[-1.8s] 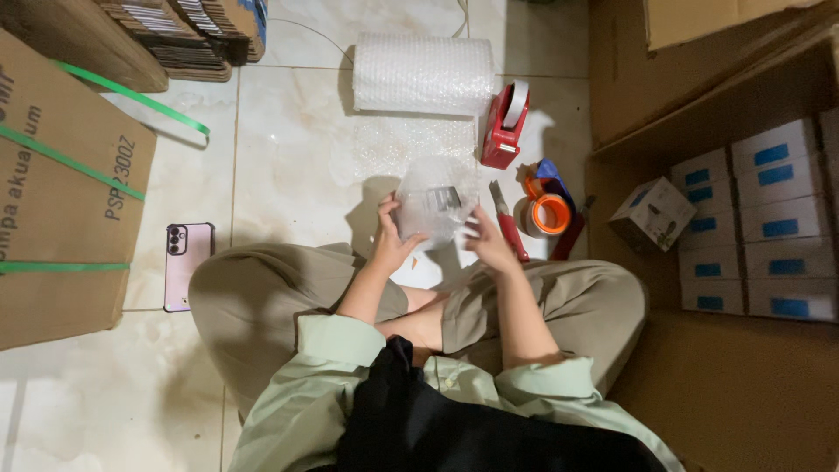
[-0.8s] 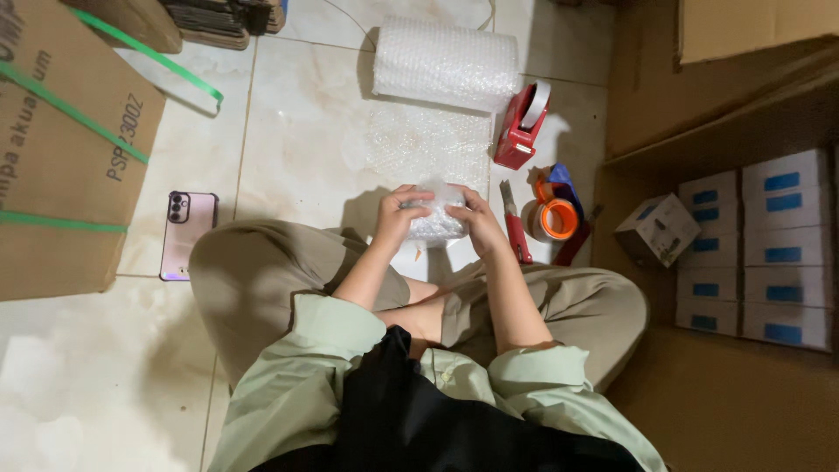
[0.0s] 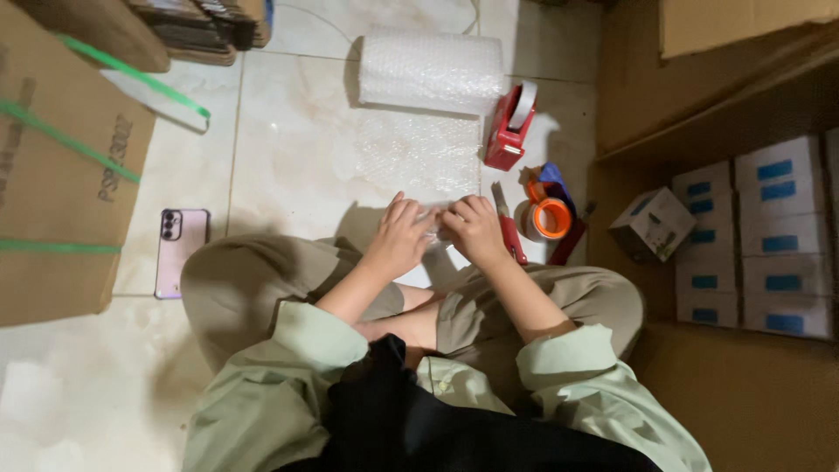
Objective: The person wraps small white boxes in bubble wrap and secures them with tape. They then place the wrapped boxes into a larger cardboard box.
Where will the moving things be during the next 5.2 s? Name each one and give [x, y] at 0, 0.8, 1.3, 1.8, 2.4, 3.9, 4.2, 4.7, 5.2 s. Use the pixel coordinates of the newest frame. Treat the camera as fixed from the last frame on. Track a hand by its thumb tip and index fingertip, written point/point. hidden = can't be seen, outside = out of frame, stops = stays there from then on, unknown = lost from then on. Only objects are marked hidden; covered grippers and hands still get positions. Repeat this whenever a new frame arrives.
small box covered in bubble wrap: [434, 227] [435, 223] [431, 224] [425, 222] [423, 229] [405, 231] [361, 211] [347, 195] [367, 206]
orange and blue tape gun: [548, 206] [548, 206] [548, 206] [548, 206] [548, 206] [436, 235] [437, 249] [426, 240] [424, 237]
left hand: [435, 238]/[436, 212] [427, 234]/[438, 233] [427, 233]/[438, 233] [420, 232]/[428, 238] [428, 236]/[424, 220] [408, 258]/[416, 204] [341, 217]/[348, 174] [386, 242]/[408, 206] [357, 222]/[365, 179]
right hand: [444, 222]/[445, 220] [516, 136]/[514, 141] [481, 171]/[479, 173] [425, 223]/[427, 235] [465, 255]/[475, 241] [452, 269]/[433, 220] [448, 273]/[428, 232] [435, 267]/[415, 224] [431, 269]/[415, 223]

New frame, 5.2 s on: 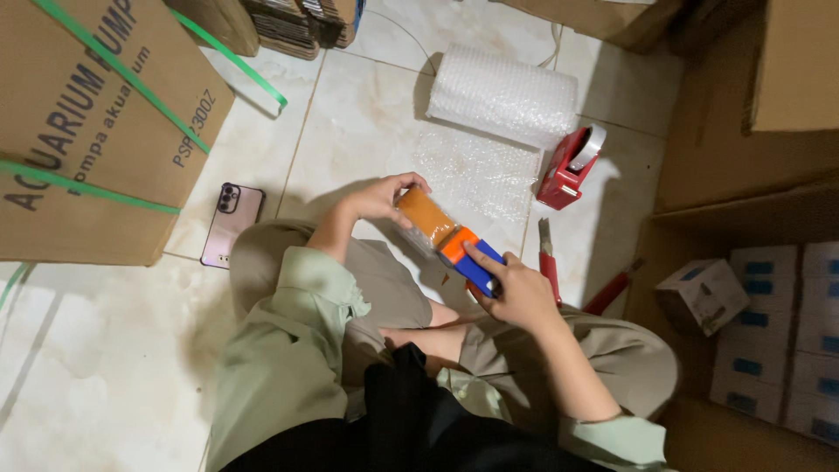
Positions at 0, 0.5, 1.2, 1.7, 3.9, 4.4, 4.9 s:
small box covered in bubble wrap: [422, 218] [422, 221] [410, 200] [419, 201] outside outside outside
orange and blue tape gun: [472, 260] [457, 254] [465, 251] [462, 253] [591, 250] stops
left hand: [409, 231]/[425, 191] [418, 251]/[443, 212] [426, 247]/[454, 218] [407, 211]/[422, 174] unknown
right hand: [476, 294]/[468, 245] [465, 292]/[459, 237] [471, 288]/[463, 235] [472, 284]/[458, 240] outside outside outside

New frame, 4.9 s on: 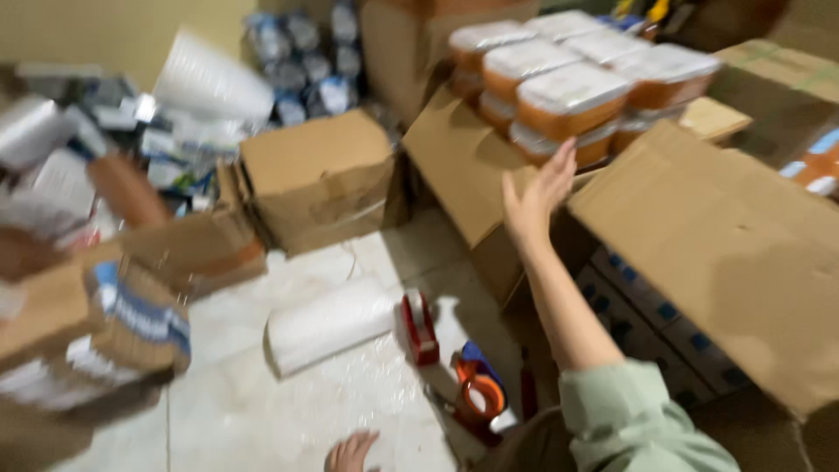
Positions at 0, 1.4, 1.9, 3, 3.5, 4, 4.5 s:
small white printed box: [574, 346] [574, 346] [585, 337] [346, 422] [343, 399] stops
left hand: [388, 470]/[377, 430] outside/[393, 460] outside/[405, 464] [336, 442]/[305, 427] [335, 433]/[308, 400] stops
right hand: [507, 175]/[568, 144] [458, 339]/[458, 317] [561, 335]/[617, 323] [376, 447]/[372, 371] [355, 419]/[363, 374] stops

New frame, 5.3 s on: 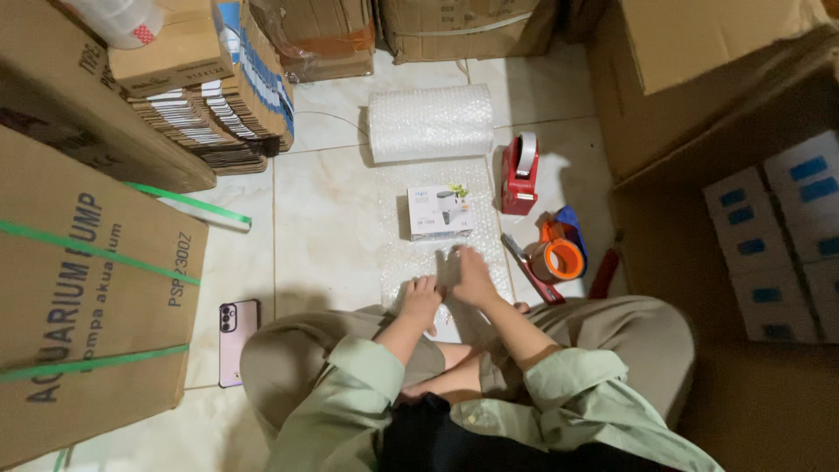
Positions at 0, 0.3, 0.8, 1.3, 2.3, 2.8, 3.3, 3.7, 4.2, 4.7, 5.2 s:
small white printed box: [439, 211] [439, 211] [439, 211] [440, 270] [443, 272] [444, 268] [448, 267] [447, 270] stops
roll of bubble wrap: [430, 123] [430, 123] [436, 170] stops
left hand: [432, 334]/[435, 300] [442, 309]/[436, 289] [440, 328]/[432, 329] [426, 247]/[426, 244] [431, 236]/[428, 240] [430, 236]/[429, 241] [434, 237]/[432, 241] [432, 240]/[431, 242] [431, 237]/[432, 239] [436, 241]/[430, 234] [433, 238]/[436, 240]
right hand: [457, 288]/[455, 247] [449, 311]/[444, 287] [464, 324]/[459, 326] [459, 242]/[456, 242] [451, 242]/[451, 241] [524, 195]/[536, 181] [530, 202]/[534, 207] [509, 206]/[508, 209] [431, 234]/[405, 205] [426, 241]/[427, 231] [442, 239]/[441, 239]

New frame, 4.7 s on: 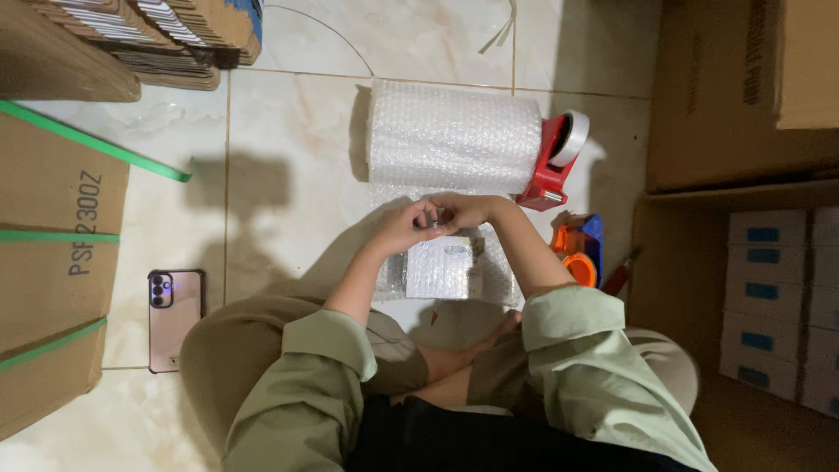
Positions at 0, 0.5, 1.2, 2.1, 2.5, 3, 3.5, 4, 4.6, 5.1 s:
small white printed box: [440, 266] [441, 267] [439, 267] [452, 315] [450, 317] [447, 316] [444, 270] [438, 281] [440, 296] [443, 293]
roll of bubble wrap: [454, 135] [454, 135] [449, 161] [471, 205] [474, 219] [504, 83] [540, 131] [540, 131] [489, 191] [479, 189]
left hand: [442, 237]/[433, 223] [438, 231]/[440, 232] [419, 225]/[439, 207] [435, 287]/[430, 281] [429, 290]/[426, 285] [427, 285]/[425, 280] [429, 205]/[430, 215] [429, 243]/[422, 243] [418, 260]/[427, 249] [435, 263]/[423, 261]
right hand: [430, 237]/[431, 219] [444, 225]/[442, 223] [452, 308]/[429, 244] [465, 327]/[440, 287] [460, 326]/[436, 292] [443, 359]/[440, 317] [435, 272]/[442, 244] [421, 328]/[430, 260] [453, 340]/[428, 275] [447, 295]/[436, 275]

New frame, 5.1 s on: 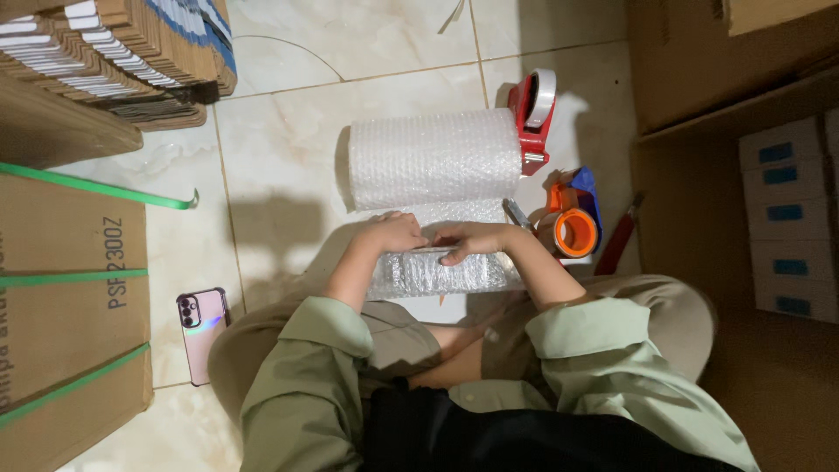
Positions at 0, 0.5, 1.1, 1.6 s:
small white printed box: [442, 270] [443, 268] [432, 243] [434, 248]
roll of bubble wrap: [435, 157] [429, 57] [420, 63] [420, 63]
left hand: [430, 242]/[421, 244] [434, 238]/[418, 235] [412, 197]/[424, 197] [417, 211]/[424, 211]
right hand: [442, 270]/[433, 254] [437, 295]/[438, 254] [420, 232]/[425, 213] [422, 230]/[420, 214]

